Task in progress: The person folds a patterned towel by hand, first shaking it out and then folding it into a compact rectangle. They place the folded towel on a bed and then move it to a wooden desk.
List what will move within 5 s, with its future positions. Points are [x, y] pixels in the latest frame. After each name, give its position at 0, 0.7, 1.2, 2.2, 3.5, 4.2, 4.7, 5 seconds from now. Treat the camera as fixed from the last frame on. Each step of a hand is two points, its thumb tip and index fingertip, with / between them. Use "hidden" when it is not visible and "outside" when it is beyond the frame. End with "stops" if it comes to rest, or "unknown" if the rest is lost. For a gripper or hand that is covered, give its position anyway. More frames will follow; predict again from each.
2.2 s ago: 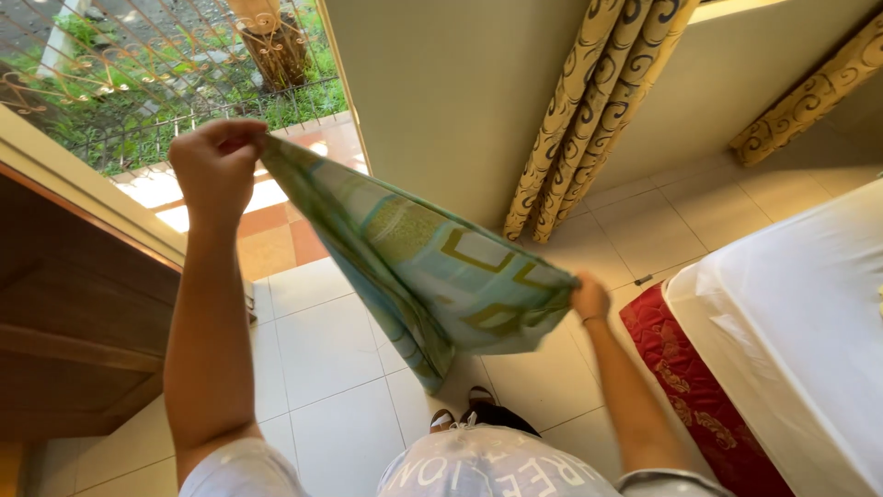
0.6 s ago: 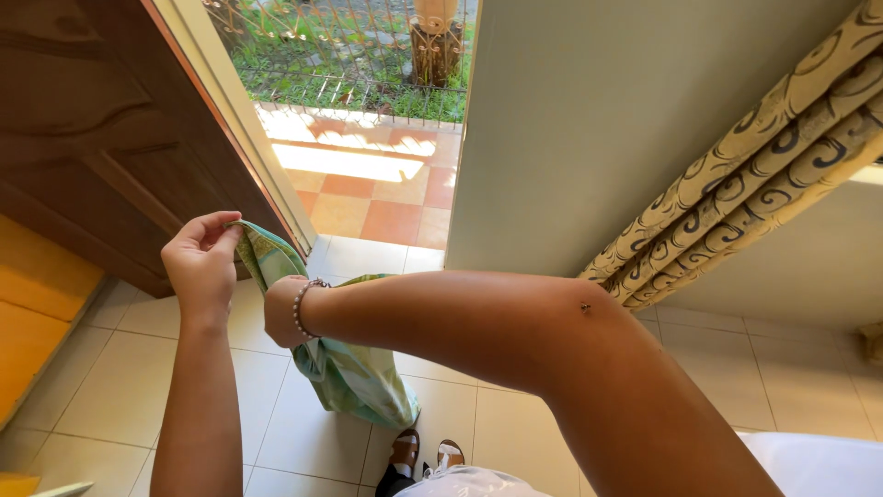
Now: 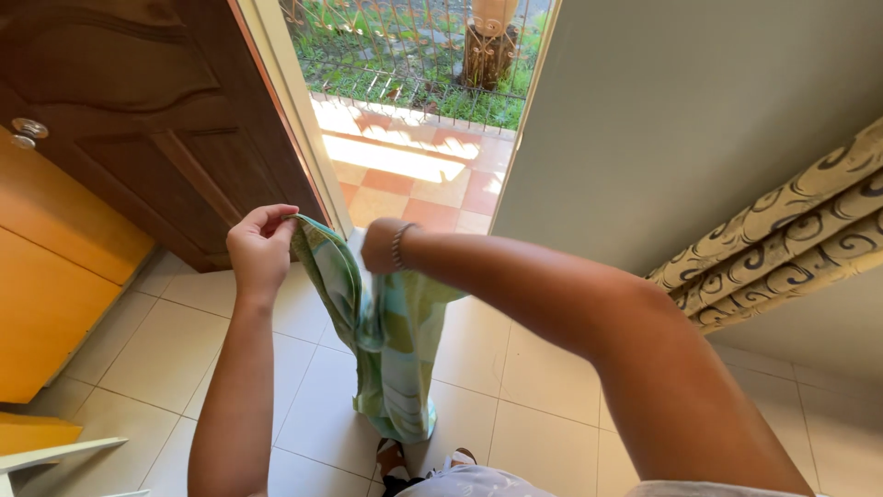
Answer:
green and blue patterned towel: [386, 318] [381, 292] [361, 287] [371, 312] [326, 324] [330, 337] [292, 368] [313, 368]
left hand: [289, 216]/[292, 209] [161, 210]/[162, 205] [77, 227]/[76, 219] [298, 184]/[292, 169] [295, 221]/[312, 212] [283, 219]/[285, 212] [229, 245]/[228, 241] [201, 268]/[199, 264]
right hand: [383, 262]/[393, 259] [585, 223]/[576, 214] [618, 215]/[610, 210] [444, 159]/[444, 146] [326, 214]/[316, 220] [318, 249]/[316, 234] [279, 302]/[268, 266] [285, 330]/[273, 328]

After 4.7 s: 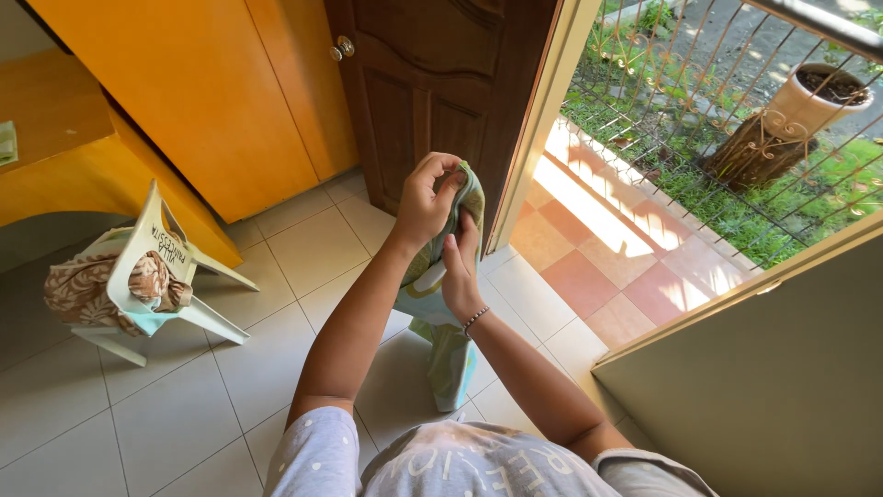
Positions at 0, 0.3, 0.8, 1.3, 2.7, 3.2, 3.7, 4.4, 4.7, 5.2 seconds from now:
green and blue patterned towel: [433, 290] [425, 305] [388, 281] [326, 266] [329, 317] [294, 354] [298, 332] [234, 276] [221, 285] [219, 289]
left hand: [462, 174]/[463, 171] [434, 177]/[434, 174] [326, 177]/[323, 172] [183, 198]/[185, 195] [269, 203]/[264, 181] [245, 195]/[251, 182] [218, 200]/[223, 187] outside outside outside
right hand: [452, 238]/[461, 208] [417, 264]/[408, 257] [422, 307]/[408, 290] [446, 225]/[447, 212] [305, 222]/[315, 196] [308, 258]/[305, 247] [301, 265]/[307, 258] [379, 276]/[376, 270] [415, 298]/[415, 291] [461, 300]/[454, 291]

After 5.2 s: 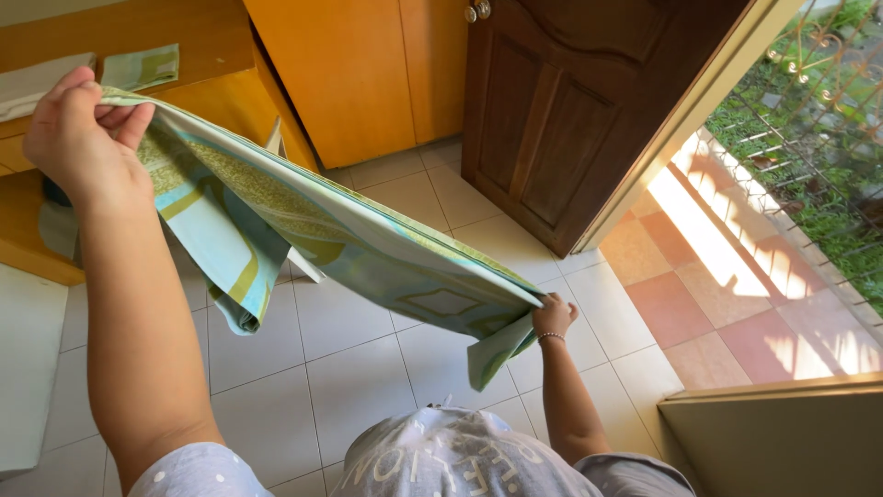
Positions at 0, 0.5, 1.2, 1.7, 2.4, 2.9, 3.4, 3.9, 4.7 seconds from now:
green and blue patterned towel: [338, 237] [358, 232] [328, 250] [332, 248] [478, 281] [575, 349] outside outside outside
left hand: [88, 89]/[88, 73] [82, 108]/[89, 101] [68, 140]/[87, 137] unknown
right hand: [538, 308]/[532, 297] [606, 314]/[608, 306] [575, 331]/[575, 324] [610, 329]/[611, 323] [579, 305]/[576, 299] [626, 334]/[604, 315] outside outside unknown

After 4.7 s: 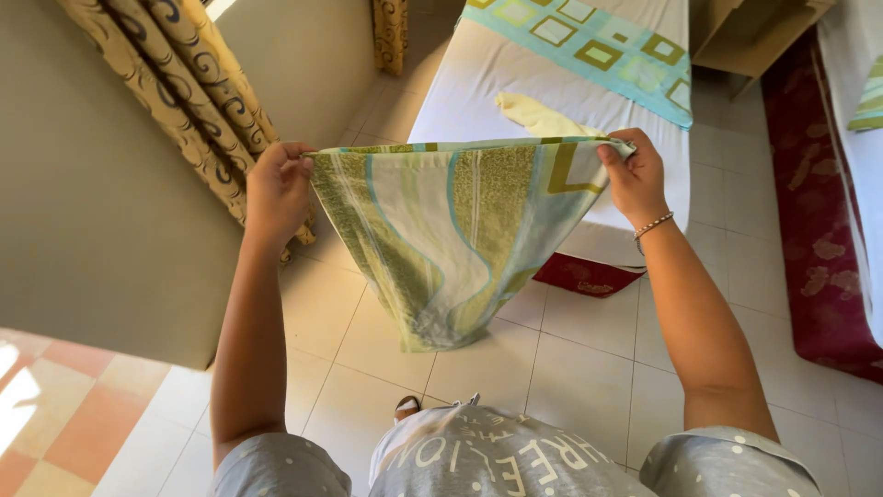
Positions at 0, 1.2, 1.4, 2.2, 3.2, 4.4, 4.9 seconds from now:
green and blue patterned towel: [453, 228] [477, 281] [485, 258] [494, 230] [513, 235] [570, 109] [574, 102]
left hand: [309, 160]/[312, 155] [416, 225]/[427, 227] [423, 216]/[429, 202] [410, 174]/[412, 173] [446, 167]/[449, 167] [521, 36]/[524, 46] [573, 72]/[570, 81]
right hand: [596, 153]/[601, 148] [579, 236]/[570, 233] [580, 230]/[571, 231] [613, 201]/[605, 196] [635, 214]/[636, 210] [681, 82]/[678, 93] [588, 60]/[591, 58]

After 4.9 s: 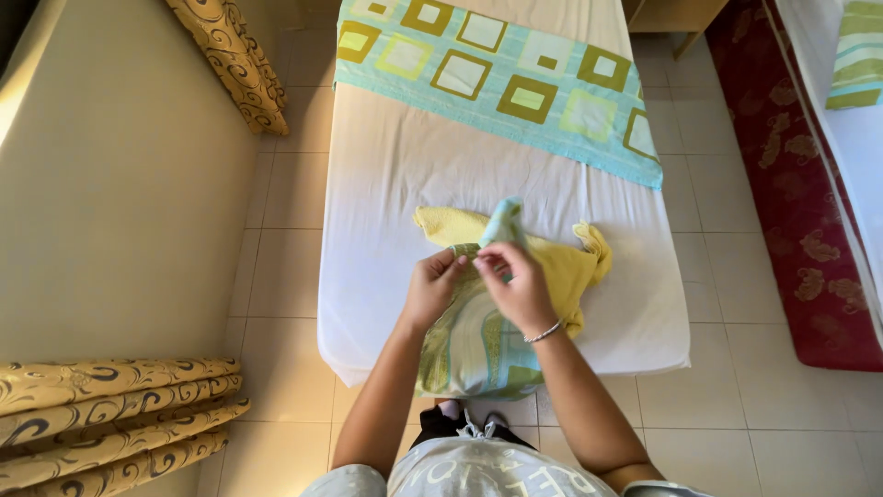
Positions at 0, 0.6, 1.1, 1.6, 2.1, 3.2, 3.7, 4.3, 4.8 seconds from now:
green and blue patterned towel: [476, 331] [470, 369] [477, 393] [478, 398] [475, 399] [469, 369] [469, 408] [443, 474] outside
left hand: [464, 259]/[463, 273] [476, 299]/[476, 311] [480, 321]/[476, 332] [478, 325]/[478, 333] [480, 315]/[478, 330] [436, 307]/[447, 316] [423, 342]/[441, 344] [402, 496]/[426, 482] outside
right hand: [480, 260]/[485, 253] [484, 303]/[491, 295] [494, 310]/[498, 307] [494, 319]/[499, 316] [489, 319]/[491, 313] [530, 289]/[518, 284] [509, 321]/[514, 331] [447, 372]/[422, 379] [411, 430]/[401, 436]

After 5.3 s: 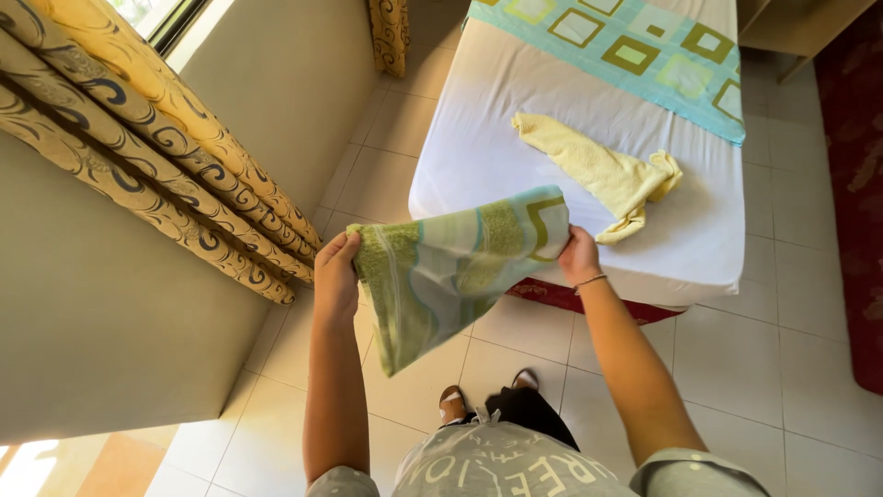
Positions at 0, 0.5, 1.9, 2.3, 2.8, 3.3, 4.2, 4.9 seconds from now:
green and blue patterned towel: [448, 269] [479, 262] [532, 234] [525, 232] [542, 246] [514, 260] [528, 249] [556, 216]
left hand: [355, 233]/[370, 236] [365, 230]/[381, 232] [411, 192]/[425, 189] [435, 187]/[439, 184] [437, 186]/[450, 184] [446, 188]/[461, 193] [433, 181]/[441, 178] [456, 128]/[466, 127]
right hand: [572, 221]/[552, 221] [595, 208]/[581, 202] [678, 168]/[661, 163] [668, 181]/[656, 173] [691, 172]/[688, 167] [636, 226]/[617, 227] [666, 214]/[660, 208] [742, 163]/[730, 160]

